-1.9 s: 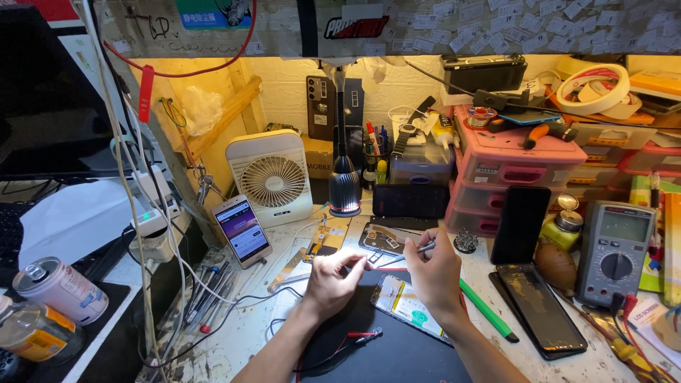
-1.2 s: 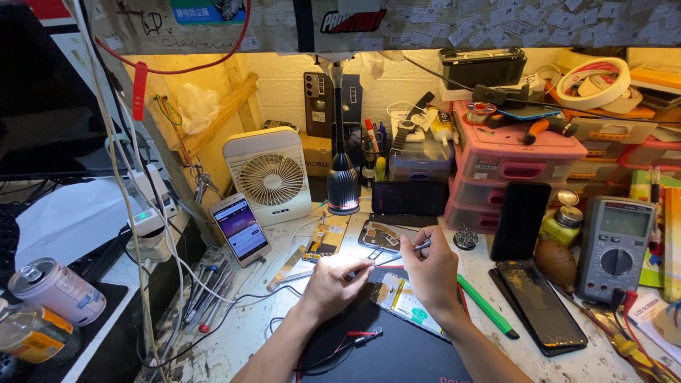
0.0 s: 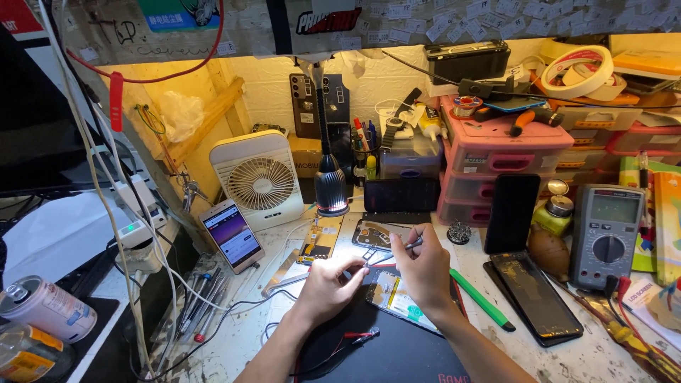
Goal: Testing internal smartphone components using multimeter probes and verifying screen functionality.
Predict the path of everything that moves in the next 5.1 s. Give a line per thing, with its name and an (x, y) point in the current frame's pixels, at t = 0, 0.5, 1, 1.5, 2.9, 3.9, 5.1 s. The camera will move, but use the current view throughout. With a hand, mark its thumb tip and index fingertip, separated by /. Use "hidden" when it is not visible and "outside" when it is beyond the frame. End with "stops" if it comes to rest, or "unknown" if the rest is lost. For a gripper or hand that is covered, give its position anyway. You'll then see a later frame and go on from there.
metal tweezers: (389, 255) (388, 254) (376, 267) (365, 266) (385, 276) (387, 268) (380, 262)
left hand: (366, 272)/(367, 268) (364, 270)/(367, 265) (354, 266)/(362, 254) (346, 262)/(352, 262) (348, 266)/(352, 271) stops
right hand: (393, 237)/(405, 246) (392, 238)/(402, 247) (382, 263)/(387, 261) (375, 269)/(374, 269) (388, 267)/(387, 261) (392, 258)/(390, 248) (379, 261)/(375, 256)

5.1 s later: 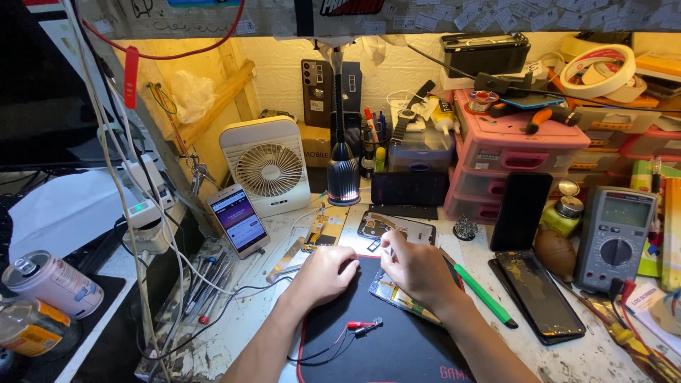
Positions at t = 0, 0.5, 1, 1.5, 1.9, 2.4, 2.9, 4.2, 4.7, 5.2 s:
left hand: (356, 262)/(360, 265) (357, 265)/(360, 268) (365, 269)/(369, 272) (359, 265)/(366, 264) (358, 264)/(365, 265) (375, 284)/(374, 277) (360, 263)/(361, 263) (358, 255)/(362, 259) (371, 274)/(372, 274) (370, 275)/(371, 277)
right hand: (386, 255)/(382, 249) (375, 264)/(370, 257) (380, 263)/(378, 251) (371, 265)/(376, 253) (379, 265)/(375, 257) (385, 267)/(385, 255) (385, 259)/(384, 251) (376, 263)/(374, 249) (382, 264)/(380, 251) (379, 261)/(382, 250)

